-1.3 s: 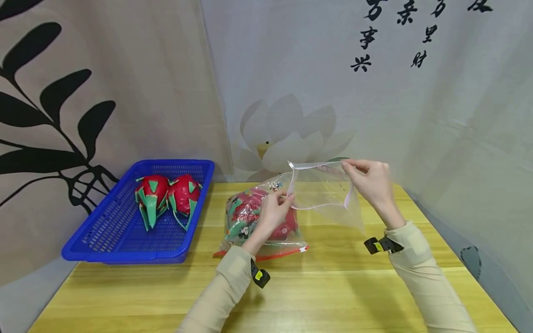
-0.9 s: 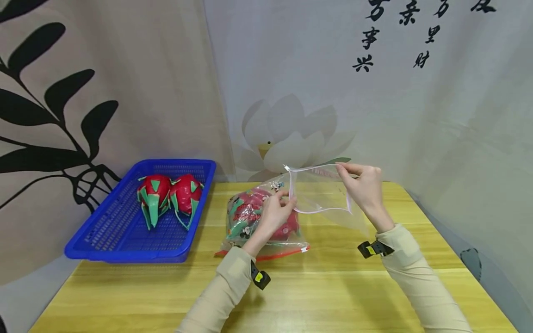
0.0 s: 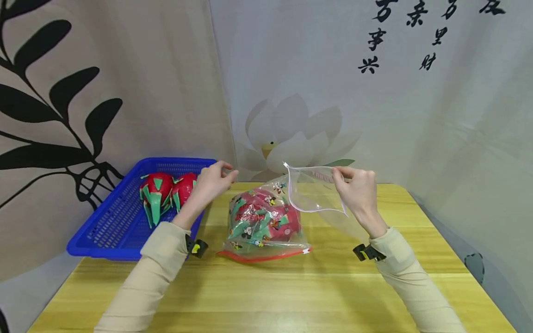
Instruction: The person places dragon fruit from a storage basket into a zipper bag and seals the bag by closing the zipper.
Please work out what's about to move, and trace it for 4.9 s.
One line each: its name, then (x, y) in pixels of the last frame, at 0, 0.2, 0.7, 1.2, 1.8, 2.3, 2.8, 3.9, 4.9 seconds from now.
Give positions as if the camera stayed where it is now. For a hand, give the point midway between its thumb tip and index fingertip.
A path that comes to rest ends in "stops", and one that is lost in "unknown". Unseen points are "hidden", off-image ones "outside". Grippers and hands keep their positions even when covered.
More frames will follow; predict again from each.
clear zipper bag with white slider: (323, 196) (324, 195) (326, 197) (327, 198) (329, 199) (330, 199) (331, 198) (328, 198) (336, 206)
red and green dragon fruit: (184, 191) (184, 191) (191, 191) (190, 190) (191, 188) (193, 173) (198, 160) (258, 176) (311, 192)
left hand: (231, 170) (200, 166) (192, 179) (190, 182) (192, 182) (193, 171) (199, 163) (257, 185) (308, 199)
right hand: (328, 169) (329, 170) (332, 171) (334, 170) (335, 171) (336, 171) (339, 171) (336, 170) (329, 171)

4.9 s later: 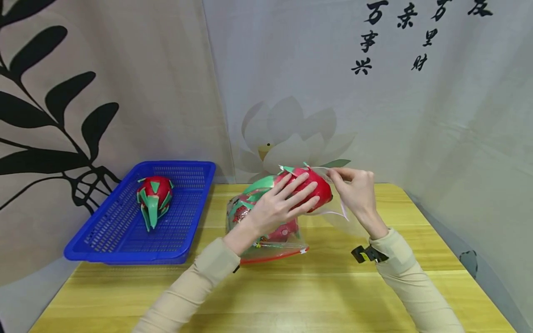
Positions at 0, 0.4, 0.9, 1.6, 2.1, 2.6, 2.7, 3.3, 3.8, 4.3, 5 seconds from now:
red and green dragon fruit: (306, 190) (312, 195) (316, 200) (320, 199) (323, 199) (328, 209) (330, 211) (326, 215) (322, 224) stops
left hand: (305, 198) (311, 209) (314, 212) (318, 211) (320, 204) (321, 209) (321, 209) (288, 201) (294, 193) (295, 191) (298, 187)
right hand: (324, 171) (321, 171) (321, 173) (321, 171) (321, 169) (324, 166) (327, 165) (343, 158) (336, 164) (350, 156) (344, 164)

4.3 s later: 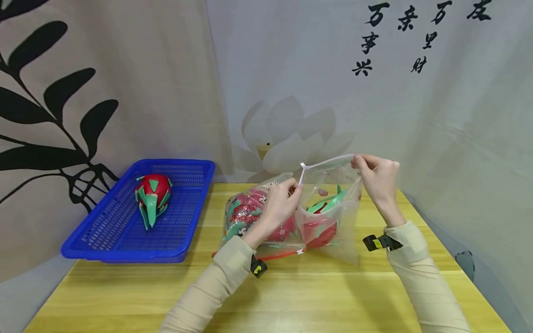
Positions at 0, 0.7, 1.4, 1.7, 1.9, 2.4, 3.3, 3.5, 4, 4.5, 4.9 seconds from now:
left hand: (295, 191) (297, 187) (293, 178) (294, 166) (293, 170) (290, 175) (290, 172) (279, 165) (192, 147) (157, 179) (156, 183)
right hand: (350, 157) (344, 164) (349, 184) (371, 180) (363, 180) (348, 166) (343, 164) stops

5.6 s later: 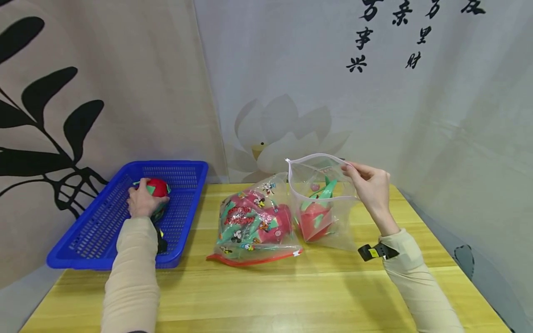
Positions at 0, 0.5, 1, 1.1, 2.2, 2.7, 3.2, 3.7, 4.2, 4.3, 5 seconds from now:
clear zipper bag with white slider: (322, 202) (323, 201) (322, 202) (322, 202) (322, 203) (322, 203) (323, 206) (324, 211) (326, 214) (326, 214) (322, 205)
red and green dragon fruit: (154, 192) (161, 182) (168, 162) (170, 160) (224, 146) (263, 151) (302, 159) (318, 173) (323, 185) (322, 185) (322, 205)
left hand: (153, 188) (161, 179) (169, 162) (171, 160) (225, 152) (256, 160) (291, 168) (305, 184) (315, 193) (315, 192) (316, 199)

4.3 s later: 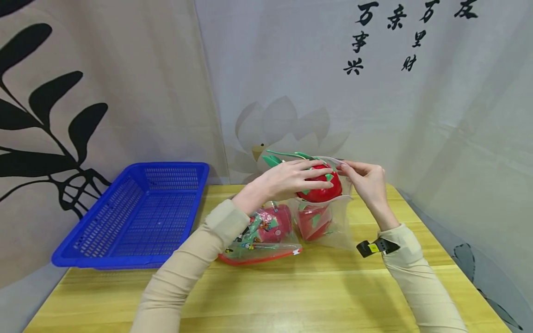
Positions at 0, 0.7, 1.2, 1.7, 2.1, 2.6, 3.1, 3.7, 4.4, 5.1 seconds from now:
clear zipper bag with white slider: (325, 213) (321, 205) (315, 202) (316, 201) (319, 201) (320, 202) (327, 202) (328, 197) (329, 201) (330, 202)
red and green dragon fruit: (315, 222) (313, 229) (310, 233) (310, 232) (310, 233) (309, 233) (311, 229) (314, 225) (319, 223) (320, 221)
red and green dragon fruit: (319, 182) (319, 203) (317, 211) (316, 212) (319, 213) (320, 214) (331, 213) (338, 206) (344, 198) (356, 196)
left hand: (314, 192) (315, 198) (284, 196) (275, 197) (283, 188) (276, 168) (291, 171) (292, 165) (282, 172) (288, 177)
right hand: (335, 163) (334, 162) (333, 160) (333, 160) (336, 162) (336, 163) (349, 170) (362, 186) (371, 181) (307, 170)

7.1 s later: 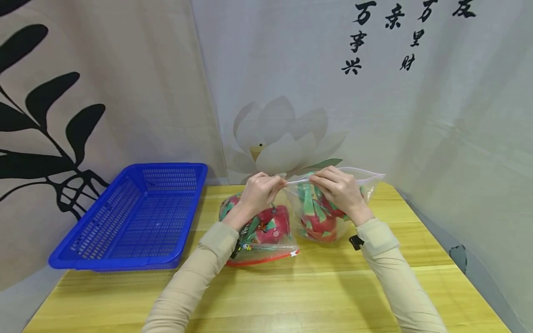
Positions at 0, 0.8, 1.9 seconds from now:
red and green dragon fruit: (318, 223) (318, 226) (318, 236)
left hand: (281, 186) (270, 189) (277, 174)
right hand: (305, 182) (350, 179) (367, 178)

